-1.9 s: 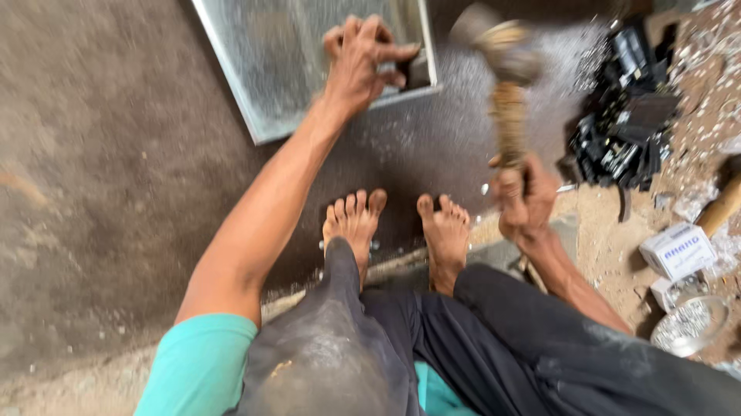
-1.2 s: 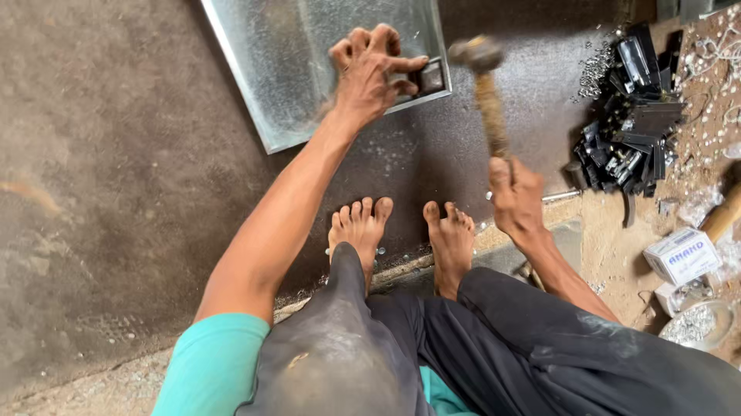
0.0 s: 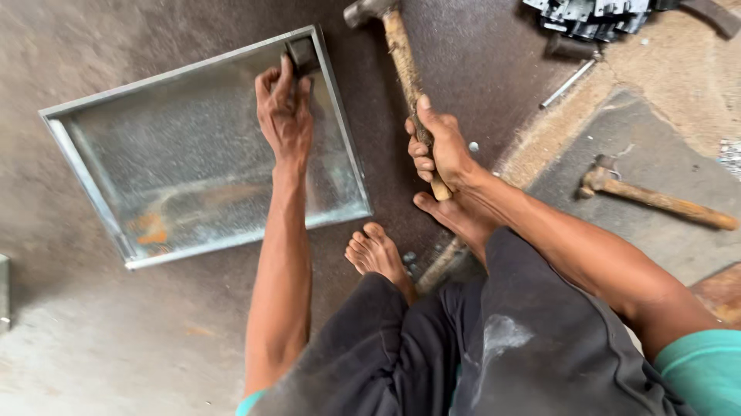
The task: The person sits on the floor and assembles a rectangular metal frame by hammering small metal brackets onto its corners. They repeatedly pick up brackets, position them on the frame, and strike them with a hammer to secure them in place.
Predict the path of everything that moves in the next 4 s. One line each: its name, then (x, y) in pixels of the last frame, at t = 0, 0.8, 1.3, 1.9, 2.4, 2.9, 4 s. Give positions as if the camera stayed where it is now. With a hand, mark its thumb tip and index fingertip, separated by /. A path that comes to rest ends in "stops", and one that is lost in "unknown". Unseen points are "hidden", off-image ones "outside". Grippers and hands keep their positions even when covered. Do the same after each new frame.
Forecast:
galvanized metal tray with orange mark: (203, 153) (203, 153) (203, 153) (203, 153) (49, 234) hidden (216, 155)
wooden-handled hammer: (405, 75) (405, 63) (443, 94) (523, 99) (500, 67) (499, 52) (454, 79)
small square steel block: (301, 54) (302, 47) (296, 65) (313, 102) (447, 74) stops
left hand: (304, 83)/(285, 59) (304, 78)/(290, 59) (313, 70)/(280, 58) (332, 99)/(310, 90) (13, 232)/outside unknown
right hand: (421, 104)/(409, 136) (412, 109)/(394, 139) (460, 130)/(465, 150) (531, 132)/(544, 150) (519, 111)/(538, 90) (526, 94)/(548, 65) (335, 157)/(342, 108)

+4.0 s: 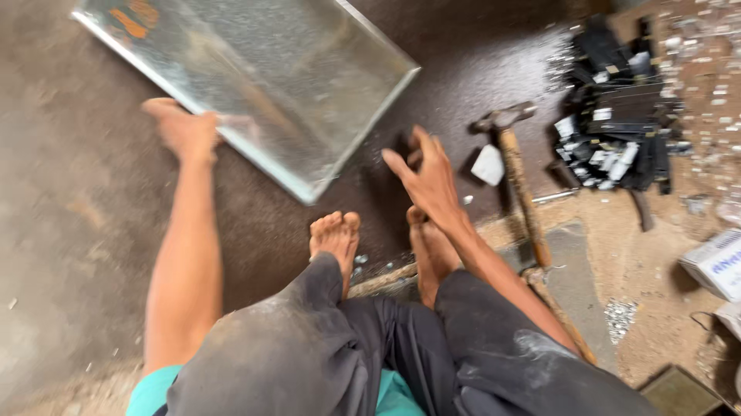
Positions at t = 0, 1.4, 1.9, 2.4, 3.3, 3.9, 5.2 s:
galvanized metal tray with orange mark: (261, 75) (322, 157) stops
wooden-handled hammer: (518, 179) (536, 163) (530, 179) (556, 172) (543, 90) (522, 91) (570, 236)
small square steel block: (487, 165) (378, 78) (418, 117) (421, 103) (426, 77) (426, 69) (426, 61)
left hand: (209, 113)/(177, 102) (396, 103)/(385, 76) (408, 137)/(394, 102) unknown
right hand: (393, 161)/(420, 133) (499, 167)/(514, 149) (537, 156)/(548, 148) (554, 222)/(571, 216) (505, 145)/(507, 159) (518, 132)/(500, 155) (567, 265)/(579, 268)

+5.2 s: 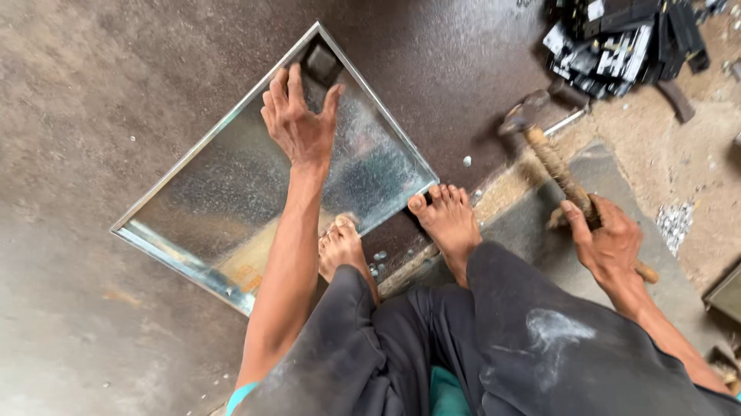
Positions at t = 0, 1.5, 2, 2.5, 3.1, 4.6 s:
galvanized metal tray with orange mark: (276, 185) (130, 132) (12, 165) (208, 125) (244, 125) (228, 107)
wooden-handled hammer: (558, 173) (606, 177) stops
small square steel block: (321, 62) (571, 202) stops
left hand: (340, 88)/(292, 70) outside (259, 213)/(246, 211) (237, 242)/(211, 223) (388, 193)/(371, 170) (159, 209)/(164, 198)
right hand: (565, 202)/(579, 198) (340, 112)/(331, 58) (324, 125)/(313, 99) (625, 29)/outside (661, 41)/(672, 26) (525, 108)/(539, 85)

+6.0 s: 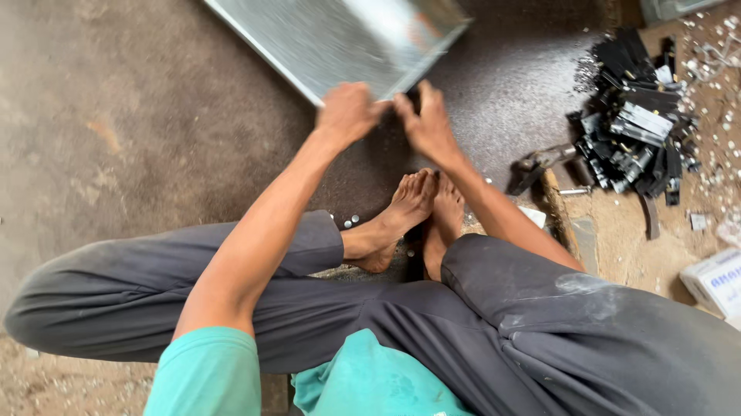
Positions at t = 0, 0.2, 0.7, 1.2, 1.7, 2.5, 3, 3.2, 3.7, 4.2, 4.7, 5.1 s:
galvanized metal tray with orange mark: (342, 29) (315, 55) (308, 97) (301, 164) stops
wooden-handled hammer: (556, 208) (556, 208) (556, 208) (556, 208) (556, 208) (550, 214) (480, 120) (509, 106) (462, 109) (530, 111) (480, 106) (464, 90)
small square steel block: (531, 217) (531, 217) (531, 217) (531, 217) (519, 224) (409, 89) (400, 85) (401, 87) (402, 93) (407, 75) (412, 56) (399, 71)
small black metal bracket: hidden hidden hidden (520, 199) (519, 204) (500, 196) stops
left hand: (383, 102)/(360, 107) (363, 106)/(342, 105) (453, 112)/(442, 108) (518, 175)/(509, 166) (515, 219)/(517, 189) (421, 98)/(396, 79) (411, 79)/(399, 85) (407, 80)/(397, 94) (409, 83)/(396, 83) (414, 83)/(401, 89) (408, 74)/(393, 62) (409, 78)/(397, 66)
right hand: (399, 100)/(425, 83) (401, 108)/(431, 70) (440, 146)/(460, 96) (568, 225)/(573, 219) (523, 235)/(534, 222) (552, 236)/(558, 234) (495, 161)/(489, 174) (487, 140)/(481, 154) (480, 131)/(480, 157) (513, 128)/(495, 154) (488, 96)/(475, 132) (484, 123)/(474, 149)

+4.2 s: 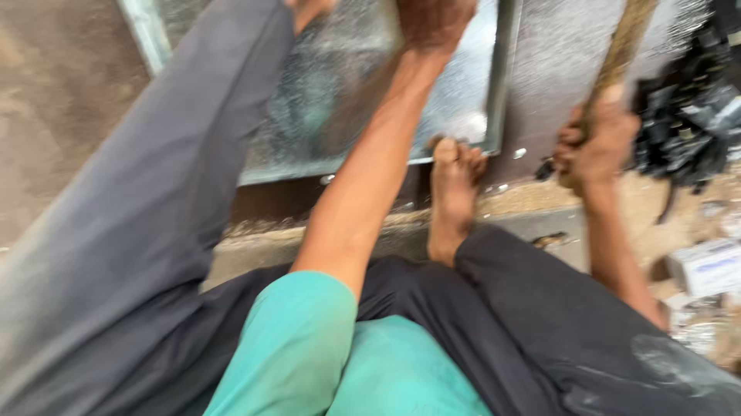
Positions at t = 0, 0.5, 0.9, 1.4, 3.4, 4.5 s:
galvanized metal tray with orange mark: (330, 69) (330, 69) (330, 69) (330, 69) (310, 31) outside
wooden-handled hammer: (619, 52) (540, 41) (520, 15) (535, 31) (630, 114) (630, 114)
small square steel block: outside outside outside outside hidden (600, 126)
small black metal bracket: (544, 170) (544, 170) (544, 170) (544, 170) (578, 144) outside
right hand: (586, 80)/(551, 113) (560, 28)/(529, 83) (545, 75)/(523, 107) (544, 75)/(535, 108) (567, 152)/(589, 130) outside

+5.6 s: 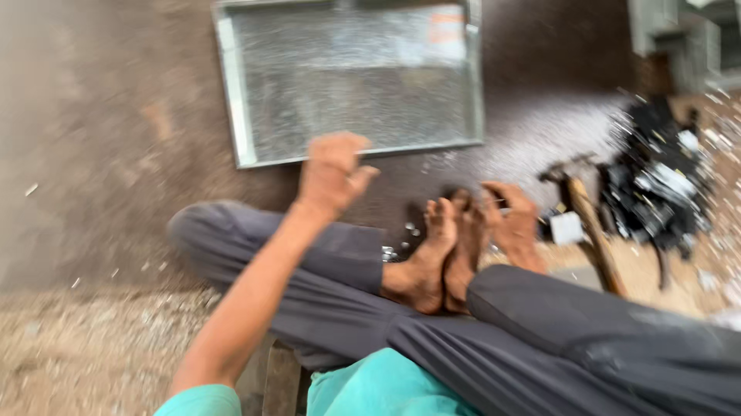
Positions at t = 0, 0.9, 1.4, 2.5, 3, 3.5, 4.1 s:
galvanized metal tray with orange mark: (351, 79) outside outside stops
left hand: (374, 176)/(367, 152) outside (220, 71)/(195, 69) (157, 8)/(131, 14) unknown
right hand: (483, 194)/(483, 183) (478, 158)/(474, 144) outside outside outside outside outside

